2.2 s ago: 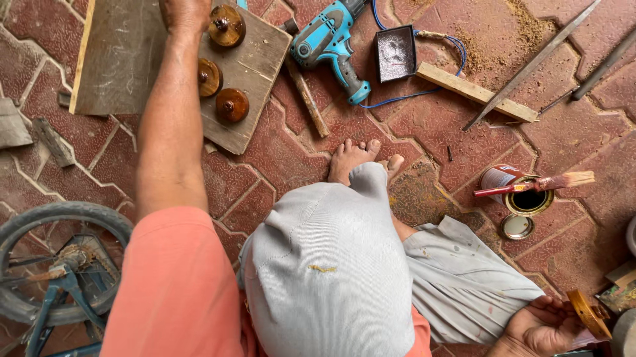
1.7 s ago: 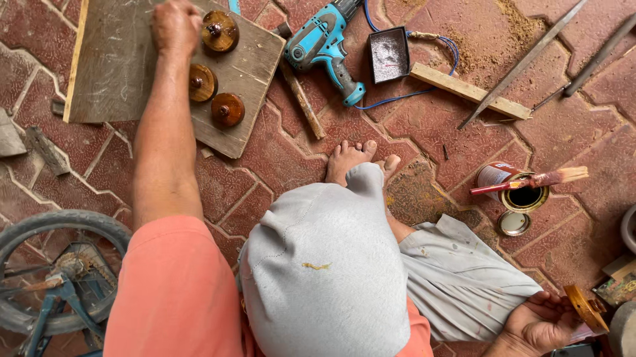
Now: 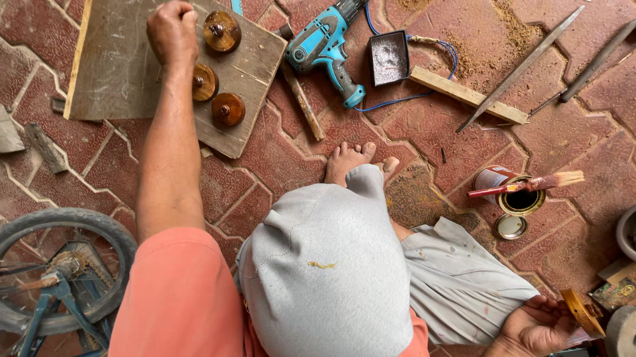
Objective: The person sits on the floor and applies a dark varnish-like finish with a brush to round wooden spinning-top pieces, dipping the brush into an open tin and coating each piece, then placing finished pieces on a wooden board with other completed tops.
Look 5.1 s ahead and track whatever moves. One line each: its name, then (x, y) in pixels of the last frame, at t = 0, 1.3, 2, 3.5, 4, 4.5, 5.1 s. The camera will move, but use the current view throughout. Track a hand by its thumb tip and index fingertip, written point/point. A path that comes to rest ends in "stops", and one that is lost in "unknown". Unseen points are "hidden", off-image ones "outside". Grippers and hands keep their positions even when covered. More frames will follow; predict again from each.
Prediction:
left hand: outside outside (180, 45)/(178, 46) (226, 104)/(221, 102) (211, 113)/(201, 102) (216, 98)/(210, 99) (207, 27)/(197, 21)
right hand: (577, 312)/(566, 304) (580, 318)/(568, 301) (589, 309)/(581, 298) (590, 297)/(580, 287) (591, 301)/(580, 292) (591, 305)/(578, 296) (583, 313)/(572, 307)

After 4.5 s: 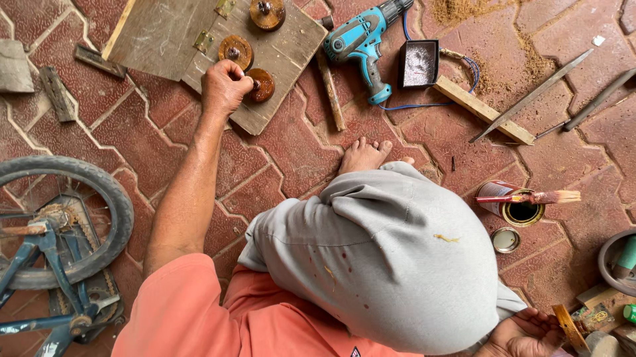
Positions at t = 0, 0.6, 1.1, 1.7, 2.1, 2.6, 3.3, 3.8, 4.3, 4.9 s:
red-handled paintbrush: (530, 198) (530, 198) (530, 198) (530, 198) (530, 198) (530, 198) (530, 198) (534, 194) outside (632, 245)
round wooden spinning top: (570, 327) (566, 330) (566, 329) (567, 328) (532, 299) (490, 273) (521, 258) (522, 241) (535, 234) (517, 226)
left hand: (250, 73)/(244, 73) (259, 2)/outside unknown
right hand: (572, 322)/(560, 313) (564, 328)/(555, 322) (567, 328)/(556, 320) (567, 325)/(560, 315) (546, 328)/(542, 300) (495, 285)/(500, 271) (517, 268)/(522, 270) (522, 249)/(525, 249) (534, 242)/(538, 244) (520, 233)/(521, 233)

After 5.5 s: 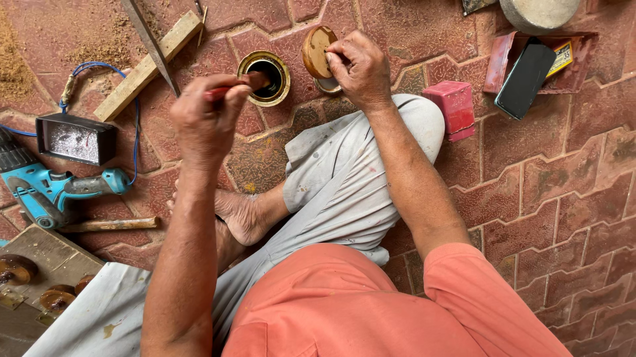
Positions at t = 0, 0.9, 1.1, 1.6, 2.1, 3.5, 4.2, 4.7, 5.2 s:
red-handled paintbrush: (237, 86) (205, 89) (204, 91) (228, 102) (251, 99) (251, 92) (239, 71) (247, 65) (246, 69)
round wooden spinning top: (319, 53) (314, 57) (314, 59) (304, 74) (305, 76) (307, 82) stops
left hand: (248, 85)/(235, 80) (184, 80)/(185, 82) (185, 80)/(187, 81) (234, 94)/(228, 91) (272, 91)/(259, 86) (274, 85)/(259, 83) (264, 67)/(253, 63) (263, 55)/(253, 54) (266, 64)/(253, 61)
right hand: (331, 53)/(331, 51) (324, 58)/(326, 55) (322, 61)/(325, 59) (308, 79)/(315, 76) (309, 83)/(315, 77) (314, 86)/(318, 82) stops

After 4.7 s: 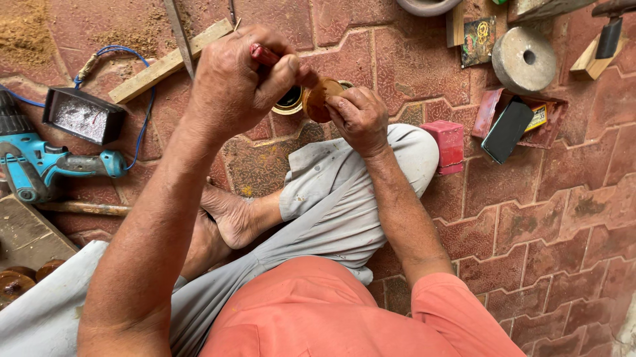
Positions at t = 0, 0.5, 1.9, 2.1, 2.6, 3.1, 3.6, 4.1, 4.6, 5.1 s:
red-handled paintbrush: (288, 67) (291, 70) (300, 88) (289, 105) (286, 113) (271, 106) (304, 95) (317, 93) (309, 90) (310, 102)
round wooden spinning top: (322, 100) (322, 101) (319, 103) (323, 100) (326, 98) (329, 95) (329, 98) (334, 95) (327, 101) (343, 88)
left hand: (295, 65)/(285, 63) (298, 72)/(286, 68) (312, 85)/(297, 78) (300, 108)/(284, 103) (297, 111)/(281, 106) (284, 104)/(269, 103) (312, 89)/(298, 86) (326, 94)/(307, 87) (325, 85)/(307, 82) (304, 116)/(302, 108)
right hand: (328, 107)/(330, 101) (327, 105)/(331, 101) (327, 108)/(330, 105) (331, 103)/(334, 101) (336, 99)/(337, 98) (336, 97)/(338, 96) (336, 102)/(337, 99) (329, 103)/(332, 100) (331, 103)/(335, 101) (353, 86)/(354, 85)

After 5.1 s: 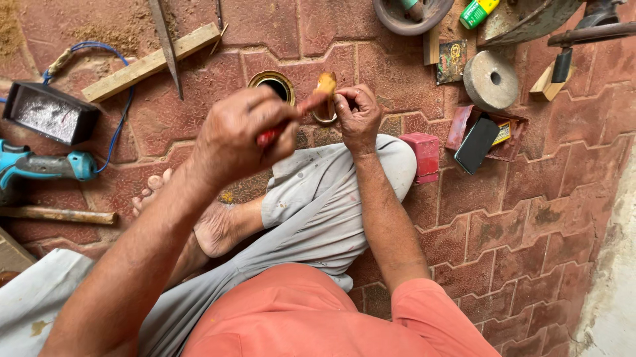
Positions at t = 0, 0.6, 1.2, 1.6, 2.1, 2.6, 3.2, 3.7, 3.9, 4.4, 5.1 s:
red-handled paintbrush: (298, 109) (305, 92) (320, 99) (267, 108) (255, 96) (260, 101) (218, 89) (223, 91) (219, 90) (270, 77) (276, 91)
round wooden spinning top: (327, 97) (333, 90) (336, 89) (341, 81) (335, 80) (333, 81) (329, 81) (327, 81) (327, 82) (321, 87) (328, 84)
left hand: (292, 122)/(291, 114) (301, 115)/(295, 106) (311, 129)/(311, 116) (268, 116)/(260, 114) (263, 92)/(251, 93) (265, 94)/(253, 94) (202, 71)/(203, 78) (212, 80)/(205, 84) (207, 75)/(203, 83) (254, 67)/(253, 72) (261, 87)/(261, 91)
right hand: (337, 96)/(338, 96) (342, 90)/(342, 88) (347, 88)/(345, 87) (350, 82)/(348, 80) (344, 81)/(343, 80) (343, 82)/(342, 81) (339, 84)/(339, 83) (337, 84)/(337, 83) (336, 85)/(336, 84) (331, 89)/(333, 91) (338, 87)/(339, 87)

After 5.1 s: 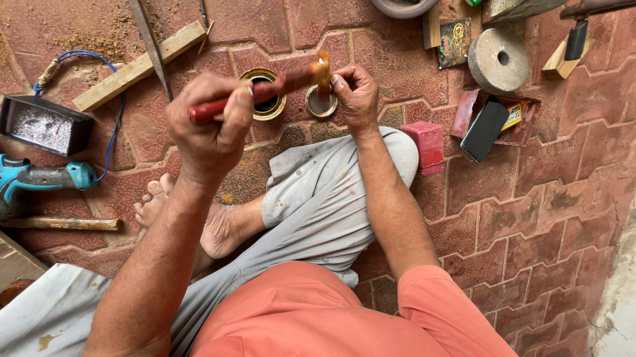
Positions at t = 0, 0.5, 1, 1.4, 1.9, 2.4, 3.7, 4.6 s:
red-handled paintbrush: (262, 91) (272, 112) (281, 92) (285, 90) (264, 94) (257, 110) (239, 72) (238, 83)
round wooden spinning top: (323, 76) (324, 75) (332, 73) (337, 71) (333, 71) (326, 78) (317, 93) (315, 95)
left hand: (245, 89)/(247, 92) (254, 108)/(253, 113) (261, 95)/(261, 98) (267, 97)/(268, 95) (240, 91)/(242, 95) (238, 82)/(239, 96) (210, 44)/(218, 62) (204, 53)/(215, 71)
right hand: (333, 79)/(334, 79) (334, 76)/(336, 78) (343, 74)/(342, 74) (353, 71)/(350, 72) (345, 75)/(345, 75) (336, 81)/(338, 82) (329, 93)/(332, 93) (326, 96)/(329, 96)

